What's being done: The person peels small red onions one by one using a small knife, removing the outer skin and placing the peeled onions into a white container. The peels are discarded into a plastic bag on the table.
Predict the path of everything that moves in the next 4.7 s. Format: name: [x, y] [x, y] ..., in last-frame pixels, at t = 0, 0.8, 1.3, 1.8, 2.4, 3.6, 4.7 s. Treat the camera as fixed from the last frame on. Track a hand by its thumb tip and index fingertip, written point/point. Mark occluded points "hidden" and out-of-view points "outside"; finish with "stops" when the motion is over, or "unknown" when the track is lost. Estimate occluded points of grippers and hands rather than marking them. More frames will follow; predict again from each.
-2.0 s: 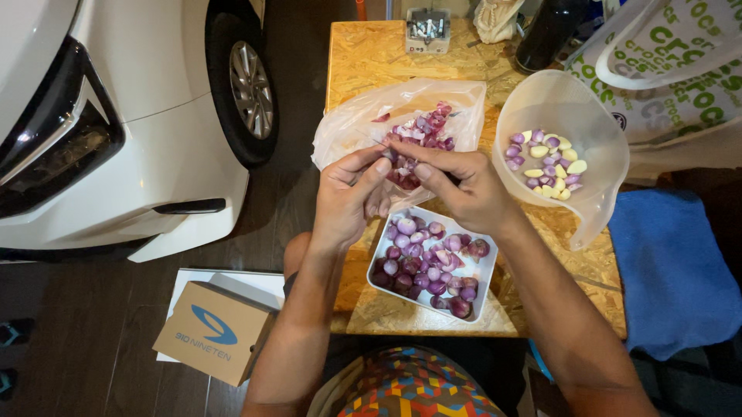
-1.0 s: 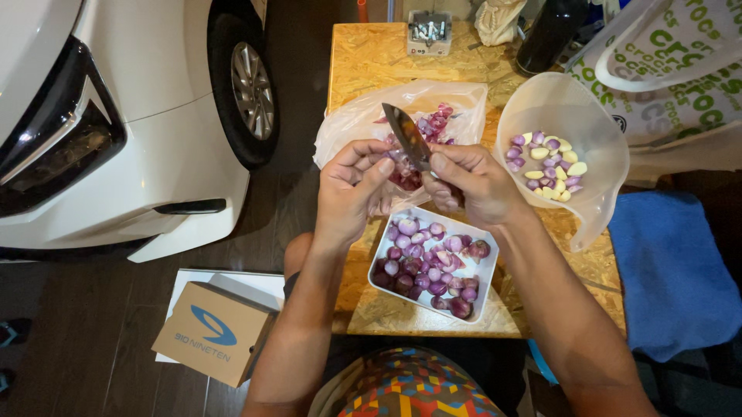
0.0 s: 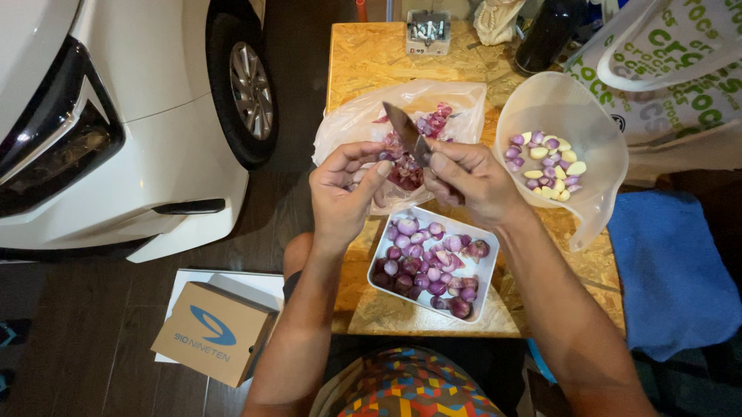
small kitchen knife: [414, 140] [406, 149] [401, 152] [412, 143] [423, 140] [413, 155] [404, 152]
left hand: [383, 168]/[380, 148] [387, 167]/[389, 151] [382, 170]/[382, 149] [375, 165]/[388, 150] [425, 234]/[427, 216] [405, 161]/[413, 154] [402, 164]/[401, 147]
right hand: [434, 156]/[414, 156] [425, 167]/[407, 146] [421, 168]/[402, 149] [437, 157]/[419, 173] [427, 148]/[422, 112] [420, 175]/[408, 137] [420, 168]/[407, 137]

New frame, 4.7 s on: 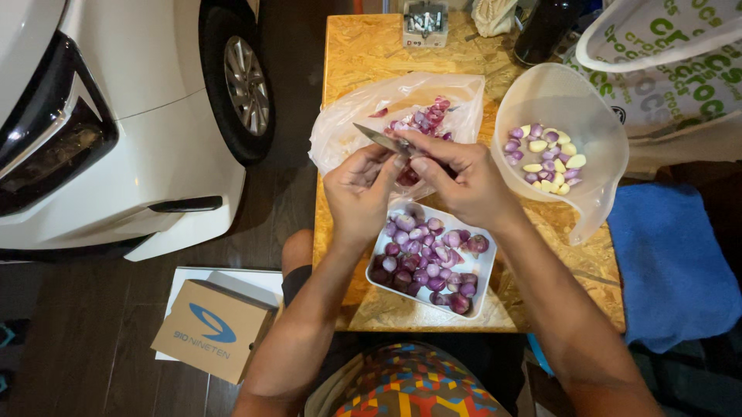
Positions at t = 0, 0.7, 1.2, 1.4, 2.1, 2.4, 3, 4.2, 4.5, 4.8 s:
small kitchen knife: [399, 147] [414, 121] [409, 123] [400, 130] [413, 111] [431, 112] [437, 113] [413, 115] [381, 144] [382, 141]
small red onion: [397, 158] [396, 140] [391, 145] [393, 154] [395, 148] [398, 147] [401, 137] [377, 124] stops
left hand: [397, 159]/[396, 142] [386, 150]/[394, 134] [387, 152]/[391, 134] [399, 159]/[389, 141] [399, 162]/[390, 143] [402, 162]/[398, 142] [399, 150]/[397, 130] [368, 133]/[368, 104] [356, 134]/[362, 107] [361, 135]/[370, 112]
right hand: [415, 163]/[402, 131] [436, 131]/[427, 158] [427, 131]/[418, 159] [420, 138]/[405, 156] [425, 135]/[403, 142] [414, 141]/[406, 139] [415, 133]/[410, 131] [407, 132]/[412, 114] [398, 157]/[386, 115] [398, 157]/[386, 114]

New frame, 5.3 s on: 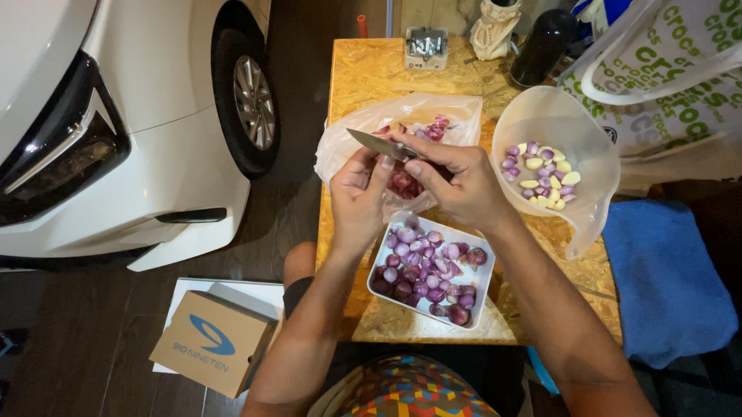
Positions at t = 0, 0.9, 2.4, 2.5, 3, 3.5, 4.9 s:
small kitchen knife: [392, 149] [415, 140] [384, 158] [382, 162] [375, 165] [393, 146] [396, 137]
small red onion: [386, 146] [380, 160] [376, 150] [373, 151] [371, 157] [376, 158] [370, 156]
left hand: [386, 159]/[393, 144] [367, 160]/[390, 145] [374, 167]/[368, 146] [371, 169]/[363, 142] [373, 171]/[366, 151] [373, 171]/[371, 150] [372, 156]/[368, 136]
right hand: [409, 168]/[399, 136] [436, 148]/[422, 159] [404, 182]/[391, 142] [402, 182]/[389, 144] [399, 183]/[385, 152] [418, 162]/[395, 148] [415, 153]/[396, 136]

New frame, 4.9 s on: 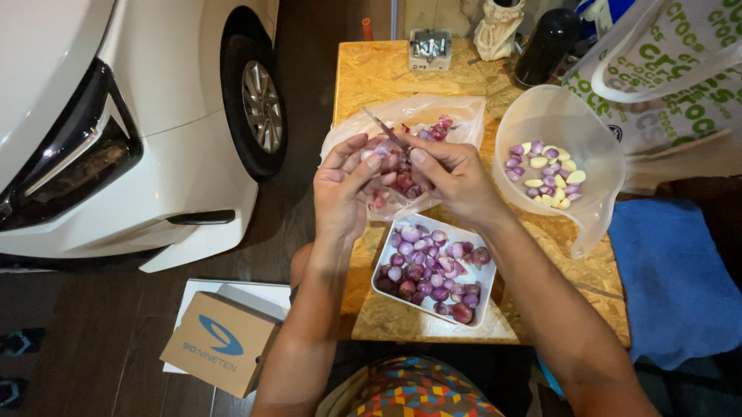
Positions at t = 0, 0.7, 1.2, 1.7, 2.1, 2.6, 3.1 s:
small kitchen knife: [395, 139] [425, 111] [422, 134] [373, 168] [375, 165] [379, 152] [394, 143]
left hand: [372, 158]/[368, 138] [355, 156]/[376, 144] [359, 154]/[379, 145] [354, 154]/[371, 135] [359, 158]/[369, 136] stops
right hand: [414, 154]/[395, 137] [439, 133]/[420, 119] [420, 149]/[424, 130] [392, 182]/[378, 142] [398, 182]/[379, 147] [402, 171]/[386, 146] [414, 169]/[398, 135]

